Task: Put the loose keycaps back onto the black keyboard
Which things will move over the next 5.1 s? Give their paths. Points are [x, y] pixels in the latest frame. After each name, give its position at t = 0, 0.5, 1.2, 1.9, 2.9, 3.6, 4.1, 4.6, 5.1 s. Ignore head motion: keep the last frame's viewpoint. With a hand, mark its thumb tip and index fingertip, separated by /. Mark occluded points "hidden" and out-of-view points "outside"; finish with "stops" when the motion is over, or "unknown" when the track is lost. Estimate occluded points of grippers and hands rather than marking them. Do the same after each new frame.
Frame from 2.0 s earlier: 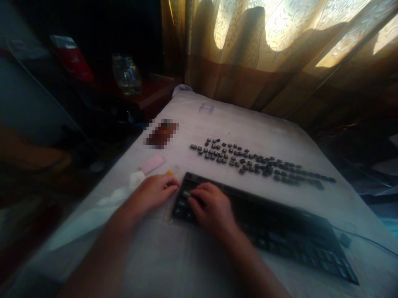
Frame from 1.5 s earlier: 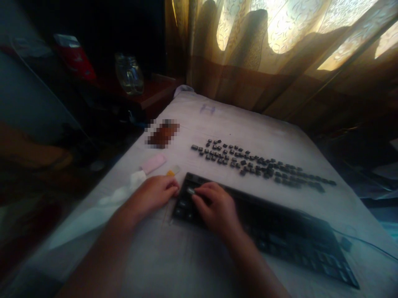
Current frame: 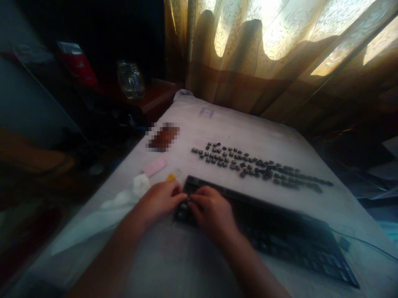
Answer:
small black keycap: [201, 157] [201, 157] [201, 157] [201, 157] [201, 155] [196, 200] stops
left hand: [185, 196]/[179, 199] [184, 196]/[179, 199] [187, 196]/[178, 199] [184, 181]/[180, 188] [181, 178]/[177, 187] [188, 195]/[190, 193] [189, 199]/[189, 198] stops
right hand: [192, 203]/[188, 203] [197, 200]/[189, 196] [220, 202]/[210, 198] [212, 168]/[207, 167] [202, 158]/[201, 158] [199, 206]/[195, 201] [199, 205]/[195, 203] stops

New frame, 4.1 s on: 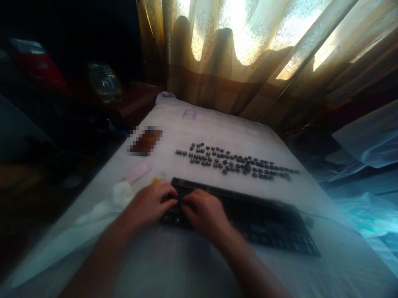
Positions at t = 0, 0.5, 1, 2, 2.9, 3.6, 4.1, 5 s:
small black keycap: [192, 161] [192, 161] [192, 161] [192, 161] [193, 171] [189, 205] stops
left hand: [174, 201]/[175, 200] [175, 203]/[174, 203] [177, 201]/[173, 202] [168, 181]/[166, 188] [168, 182]/[167, 188] [175, 186]/[174, 191] [183, 201]/[185, 190] [181, 202]/[187, 183]
right hand: [185, 206]/[181, 204] [185, 206]/[180, 205] [185, 204]/[180, 205] [203, 170]/[197, 169] [195, 174]/[193, 172] [191, 210]/[189, 207] [192, 207]/[187, 205] [193, 205]/[188, 212]

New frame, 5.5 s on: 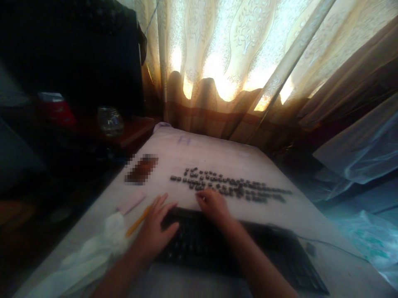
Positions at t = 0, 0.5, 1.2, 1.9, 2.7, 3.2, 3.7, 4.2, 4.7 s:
small black keycap: [192, 187] [191, 187] [189, 193] [195, 215] [190, 238] [193, 234] [191, 223] [188, 222] [189, 233]
left hand: [172, 222]/[175, 205] [164, 209]/[166, 202] [165, 209]/[167, 202] [168, 212]/[172, 205] [177, 223]/[182, 221] [180, 228]/[185, 223] [181, 228]/[185, 224] [181, 230]/[186, 224] [182, 232]/[185, 220]
right hand: [199, 198]/[195, 197] [193, 188]/[192, 188] [189, 193]/[189, 195] [196, 218]/[194, 213] [194, 242]/[189, 238] [194, 240]/[189, 241] [199, 242]/[190, 220] [196, 240]/[188, 218] [193, 236]/[187, 239]

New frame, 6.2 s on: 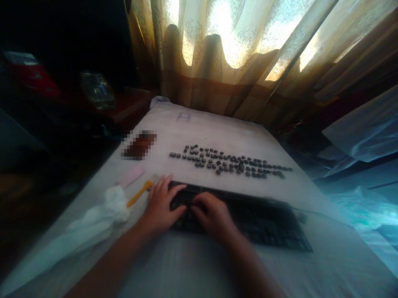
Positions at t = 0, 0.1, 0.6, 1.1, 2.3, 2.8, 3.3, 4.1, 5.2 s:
left hand: [179, 204]/[182, 187] [179, 203]/[183, 188] [177, 203]/[181, 190] [179, 206]/[182, 190] [181, 205]/[182, 186] [180, 205]/[183, 187] [178, 202]/[181, 187] [171, 186]/[172, 180] [173, 196]/[173, 186]
right hand: [194, 207]/[188, 205] [192, 208]/[185, 200] [193, 205]/[187, 202] [190, 210]/[184, 206] [197, 208]/[186, 201] [197, 213]/[185, 208] [201, 209]/[190, 207] [251, 202]/[240, 194] [288, 215]/[280, 204]

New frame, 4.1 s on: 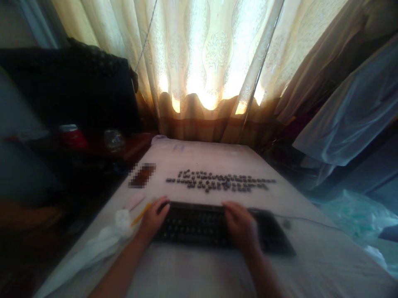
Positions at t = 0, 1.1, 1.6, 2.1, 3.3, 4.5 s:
small black keycap: [188, 186] [188, 186] [188, 186] [188, 186] [190, 186] [187, 209]
right hand: [230, 210]/[222, 205] [270, 222]/[264, 214] [251, 224]/[243, 216] [238, 189]/[231, 185] [240, 194]/[234, 189] [234, 197]/[227, 194]

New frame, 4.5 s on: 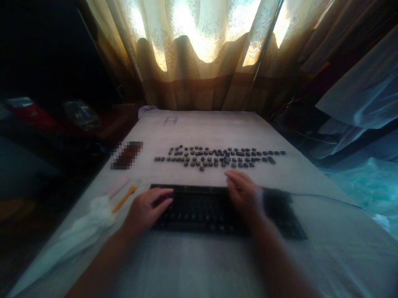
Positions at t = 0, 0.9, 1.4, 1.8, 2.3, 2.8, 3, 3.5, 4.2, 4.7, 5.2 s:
small black keycap: [172, 196] [178, 206] [179, 205] [178, 206] stops
left hand: [170, 200]/[172, 193] [173, 209]/[176, 204] [172, 208]/[177, 204] [172, 208]/[178, 203] [172, 208]/[178, 203] [173, 209]/[175, 206] [172, 209]/[173, 211] [172, 208]/[171, 205] [171, 209]/[172, 204] stops
right hand: [230, 179]/[222, 174] [202, 200]/[194, 196] [189, 211]/[181, 206] [187, 212]/[178, 206] [184, 212]/[177, 210] [185, 211]/[178, 209] [186, 212]/[178, 209] [186, 212]/[178, 209] [187, 214]/[179, 212] [183, 214]/[179, 213] [182, 215]/[179, 215]

